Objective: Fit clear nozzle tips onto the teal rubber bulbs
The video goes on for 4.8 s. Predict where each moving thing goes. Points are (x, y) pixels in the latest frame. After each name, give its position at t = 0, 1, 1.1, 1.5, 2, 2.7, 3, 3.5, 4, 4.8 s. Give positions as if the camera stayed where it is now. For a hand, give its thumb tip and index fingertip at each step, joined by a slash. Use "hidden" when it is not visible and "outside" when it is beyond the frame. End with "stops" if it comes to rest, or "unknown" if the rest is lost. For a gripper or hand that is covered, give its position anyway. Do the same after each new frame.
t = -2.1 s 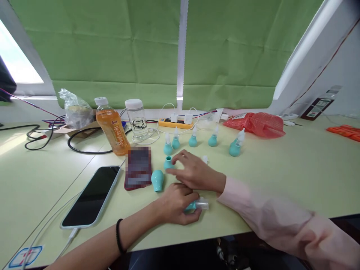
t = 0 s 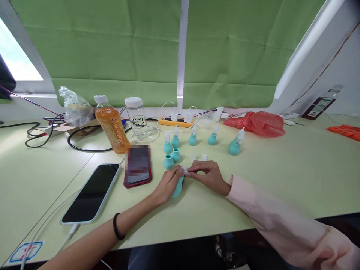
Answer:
clear plastic nozzle: (184, 170) (184, 170) (183, 170) (183, 171) (184, 171) (183, 170) (183, 171) (185, 170) (181, 168) (193, 178)
left hand: (183, 169)/(184, 179) (182, 168)/(184, 178) (183, 168)/(184, 178) (182, 168)/(183, 178) (183, 169)/(184, 179) (182, 169)/(182, 179) (183, 169)/(182, 179) (182, 167)/(185, 177) (182, 170)/(183, 175) (189, 187)/(185, 191)
right hand: (188, 175)/(187, 174) (189, 174)/(187, 174) (189, 175)/(187, 173) (189, 173)/(186, 173) (188, 176)/(186, 174) (189, 175)/(186, 175) (189, 176)/(187, 176) (191, 170)/(190, 173) (192, 167)/(193, 168) (185, 182)/(194, 185)

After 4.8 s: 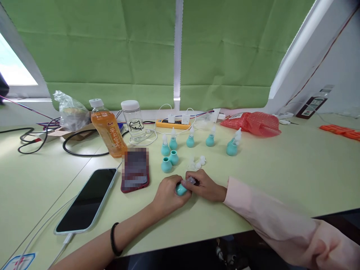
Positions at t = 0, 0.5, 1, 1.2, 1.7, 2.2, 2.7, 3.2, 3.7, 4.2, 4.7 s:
teal rubber bulb: (181, 189) (189, 196) (180, 179) (180, 173) (177, 174) (178, 174) (177, 170) stops
teal rubber bulb: (210, 140) (210, 140) (210, 140) (210, 140) (210, 140) (211, 139) (198, 183) (194, 185) (199, 184) (199, 182) (199, 160)
clear plastic nozzle: (191, 181) (197, 171) (206, 149) (203, 152) (192, 155) stops
clear plastic nozzle: (213, 133) (213, 133) (213, 133) (213, 133) (215, 132) (216, 132) (185, 178) (183, 183) (185, 179) (185, 178) (188, 156)
white nozzle tip: (214, 128) (214, 128) (214, 128) (214, 128) (217, 128) (219, 128) (176, 173) (175, 182) hidden hidden hidden
left hand: (188, 190)/(184, 194) (197, 196)/(195, 197) (185, 179)/(187, 176) (182, 176)/(184, 177) (179, 174)/(182, 173) (180, 178)/(184, 174) (173, 175)/(179, 176) (169, 169)/(170, 190) (184, 177)/(180, 191) (182, 175)/(181, 195) (185, 181)/(189, 180)
right hand: (183, 185)/(193, 187) (190, 165)/(199, 176) (201, 149)/(204, 149) (199, 152)/(201, 151) (207, 143)/(209, 133) (207, 144)/(210, 134) (196, 189)/(192, 192) (196, 194)/(192, 197) (186, 190)/(188, 177) (188, 184)/(187, 176) (191, 161)/(191, 154)

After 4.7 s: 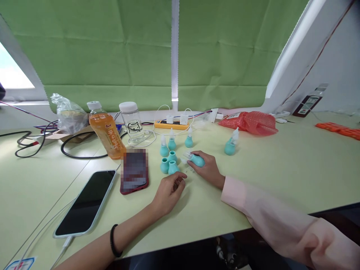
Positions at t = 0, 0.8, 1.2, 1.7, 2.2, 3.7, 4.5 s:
teal rubber bulb: (197, 160) (190, 189) (181, 201) stops
clear plastic nozzle: (187, 157) (180, 176) (182, 181) (182, 179) (180, 178) (181, 180) (180, 178)
left hand: (184, 181)/(188, 180) (184, 180)/(188, 179) (183, 182)/(183, 190) (181, 181)/(183, 189) (181, 181)/(181, 189) (183, 183)/(182, 188) (182, 180)/(179, 187)
right hand: (190, 161)/(190, 155) (188, 182)/(184, 174) (188, 185)/(185, 182) (189, 182)/(186, 180) (189, 184)/(185, 184) (188, 181)/(187, 185) (187, 181)/(183, 180)

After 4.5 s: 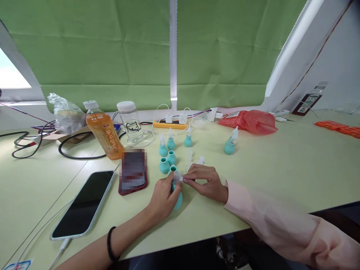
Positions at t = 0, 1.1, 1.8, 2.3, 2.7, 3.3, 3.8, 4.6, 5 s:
teal rubber bulb: (173, 172) (173, 172) (173, 172) (173, 172) (173, 172) (173, 172) (173, 172) (153, 182) (157, 179)
teal rubber bulb: (178, 200) (177, 197) (183, 202) (187, 197) (190, 201) (192, 194) (186, 182) (184, 172) (184, 173)
teal rubber bulb: (229, 148) (229, 148) (229, 148) (229, 148) (229, 148) (229, 148) (229, 148) (224, 146) (187, 193)
clear plastic nozzle: (178, 178) (179, 179) (187, 181) (197, 185) (195, 185) (205, 147) (197, 156) hidden hidden
clear plastic nozzle: (233, 139) (233, 139) (233, 139) (233, 139) (233, 139) (233, 139) (233, 139) (227, 139) (197, 177)
white nozzle tip: (235, 132) (235, 132) (235, 132) (235, 132) (235, 132) (235, 132) (235, 132) (229, 138) (205, 170)
left hand: (181, 180)/(178, 187) (180, 182)/(177, 186) (190, 189)/(184, 192) (195, 198)/(191, 199) (198, 199)/(196, 198) (196, 199)/(197, 184) (186, 186)/(191, 185) (186, 185)/(189, 173) (196, 201)/(192, 177)
right hand: (186, 181)/(182, 180) (193, 169)/(192, 172) (191, 173)/(190, 172) (189, 189)/(204, 191) (188, 183)/(203, 188) (202, 145)/(205, 150) (196, 156)/(196, 153) (226, 141)/(223, 136) (194, 180)/(201, 168)

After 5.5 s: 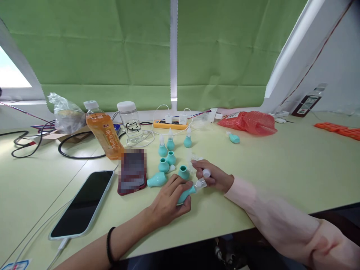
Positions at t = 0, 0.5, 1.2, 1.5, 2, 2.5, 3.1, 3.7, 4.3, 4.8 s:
clear plastic nozzle: (200, 184) (196, 187) (192, 187) stops
white nozzle tip: (206, 173) (217, 170) stops
left hand: (188, 196)/(194, 188) (191, 195)/(192, 186) (190, 191)/(190, 187) (189, 192)/(190, 187) (187, 189)/(187, 187) (186, 190)/(186, 187) (186, 190)/(186, 188) stops
right hand: (192, 160)/(200, 174) (201, 152)/(204, 157) (196, 191)/(191, 187) (195, 190)/(192, 189) (193, 190)/(191, 192) (193, 190)/(190, 190) (192, 189)/(190, 191) (193, 190)/(192, 192) stops

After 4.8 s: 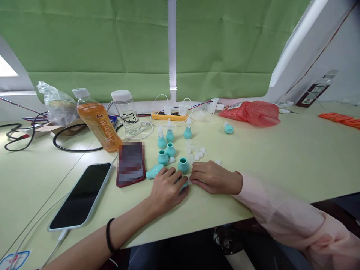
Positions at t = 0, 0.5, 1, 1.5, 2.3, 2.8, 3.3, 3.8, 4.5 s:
clear plastic nozzle: (190, 181) (190, 183) (190, 184) (191, 183) (191, 183) (191, 184) (191, 184) (192, 182) (198, 181)
left hand: (186, 183)/(186, 181) (188, 185)/(187, 183) (188, 186)/(187, 185) (188, 186)/(186, 184) (188, 185)/(189, 182) (189, 188)/(185, 186) (188, 187)/(184, 187) (189, 187)/(185, 183) (197, 193)/(191, 193)
right hand: (193, 181)/(193, 183) (193, 186)/(190, 184) (193, 186)/(191, 185) (193, 186)/(191, 185) (194, 183)/(192, 185) (197, 181)/(195, 183) (200, 169)/(199, 171) (212, 149)/(210, 151) (192, 182)/(204, 187)

